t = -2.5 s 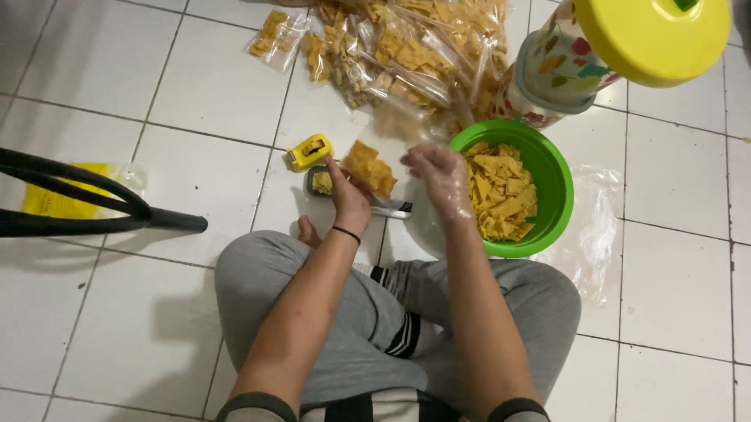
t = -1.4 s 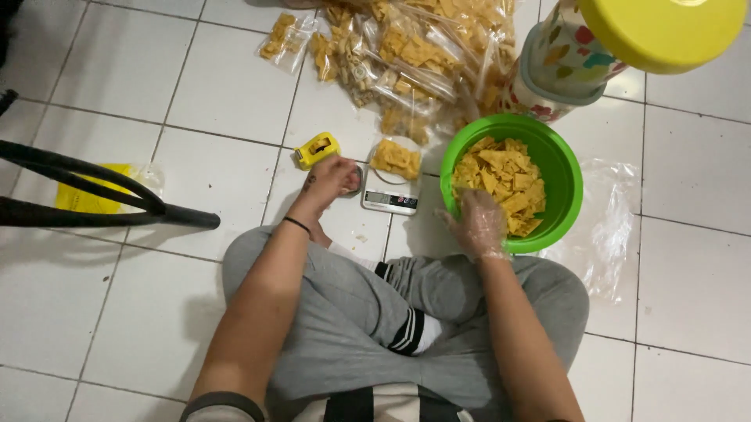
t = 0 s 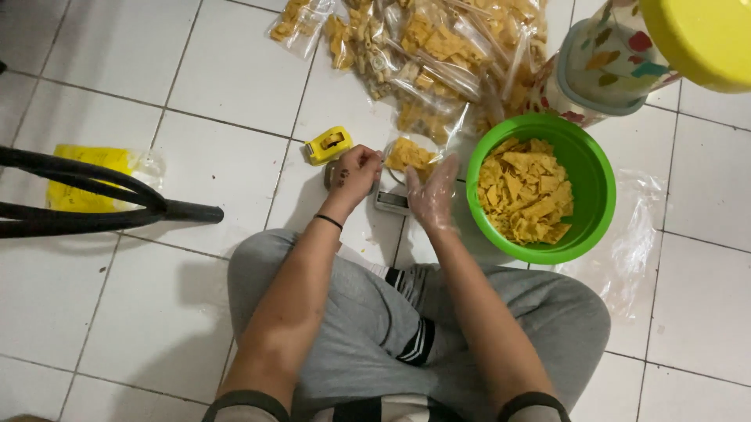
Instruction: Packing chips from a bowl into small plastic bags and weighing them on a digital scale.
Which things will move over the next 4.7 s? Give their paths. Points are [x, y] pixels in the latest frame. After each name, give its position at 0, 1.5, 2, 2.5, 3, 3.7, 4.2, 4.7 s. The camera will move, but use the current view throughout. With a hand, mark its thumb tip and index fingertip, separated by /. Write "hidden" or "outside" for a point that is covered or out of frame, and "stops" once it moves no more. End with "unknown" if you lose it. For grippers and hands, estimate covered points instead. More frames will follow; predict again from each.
small clear plastic bag of chips: [413, 152] [492, 212] [499, 213] [511, 214] [510, 221] [443, 207] [413, 175] [422, 163]
left hand: [380, 155]/[381, 160] [498, 208]/[491, 199] [503, 209]/[502, 185] [516, 204]/[510, 190] [523, 190]/[518, 195] [431, 185]/[440, 191] [385, 153]/[397, 157] [377, 150]/[371, 147]
right hand: [408, 171]/[451, 155] [506, 220]/[511, 206] [518, 215]/[520, 216] [534, 206]/[524, 217] [544, 202]/[519, 211] [489, 200]/[485, 204] [459, 146]/[457, 149] [449, 129]/[448, 126]

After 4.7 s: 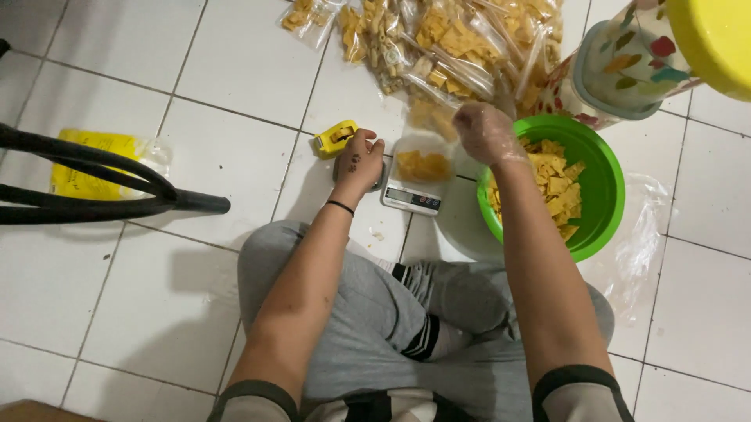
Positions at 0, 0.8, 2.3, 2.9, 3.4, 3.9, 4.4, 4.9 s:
small clear plastic bag of chips: [425, 157] [426, 153] [342, 104] [316, 112] [316, 109] [327, 108] [320, 109] [324, 103]
left hand: [380, 143]/[374, 139] [383, 151]/[379, 147] [316, 87]/[322, 96] [270, 93]/[300, 99] [274, 91]/[303, 99] [281, 92]/[308, 102] [271, 91]/[301, 101] [277, 87]/[303, 98]
right hand: [454, 125]/[453, 121] [494, 199]/[503, 186] [340, 150]/[349, 138] [381, 164]/[378, 157] [389, 163]/[386, 159] [395, 148]/[397, 144] [366, 174]/[361, 174] [359, 149]/[364, 141]

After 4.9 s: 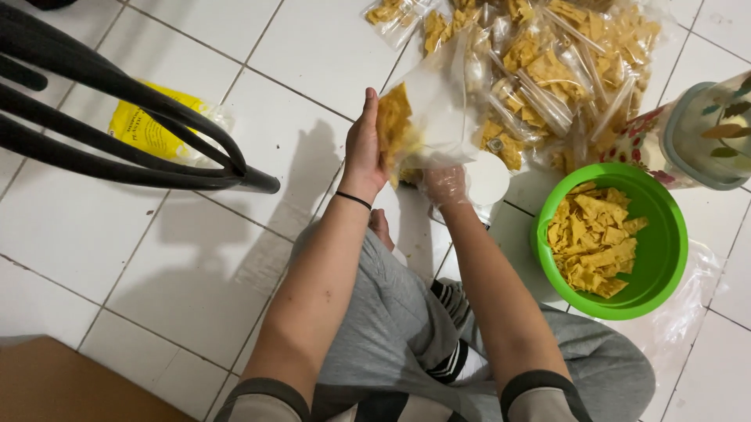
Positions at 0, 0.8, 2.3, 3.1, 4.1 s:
small clear plastic bag of chips: [410, 117] [414, 120] [443, 159] [440, 170] [485, 229]
small paper label: hidden hidden [550, 164] [432, 177] hidden
left hand: [370, 92]/[388, 106] [373, 92]/[391, 105] [392, 122]/[406, 137] [422, 132]/[429, 149] [480, 214]/[469, 165]
right hand: [419, 164]/[427, 158] [420, 175]/[430, 162] [562, 157]/[569, 170] [449, 165]/[454, 174] [545, 220]/[536, 226]

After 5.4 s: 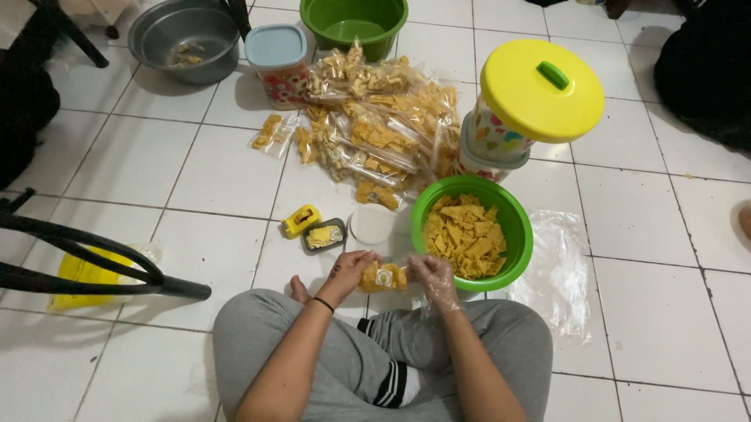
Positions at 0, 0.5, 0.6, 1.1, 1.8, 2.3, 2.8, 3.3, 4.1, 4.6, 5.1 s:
left hand: [375, 254]/[379, 258] [376, 249]/[382, 250] [371, 246]/[380, 249] [371, 248]/[378, 247] [363, 253]/[374, 254] [376, 261]/[374, 255] [372, 255]/[372, 247] [376, 266]/[382, 262] [369, 249]/[377, 250] [374, 254]/[380, 252] [367, 249]/[373, 242]
right hand: [413, 260]/[412, 264] [403, 267]/[403, 266] [408, 265]/[405, 266] [411, 251]/[410, 249] [416, 264]/[411, 254] [410, 265]/[413, 254] [412, 259]/[415, 253] [395, 276]/[395, 270] [418, 258]/[418, 257] [423, 257]/[424, 253] [422, 260]/[420, 252]

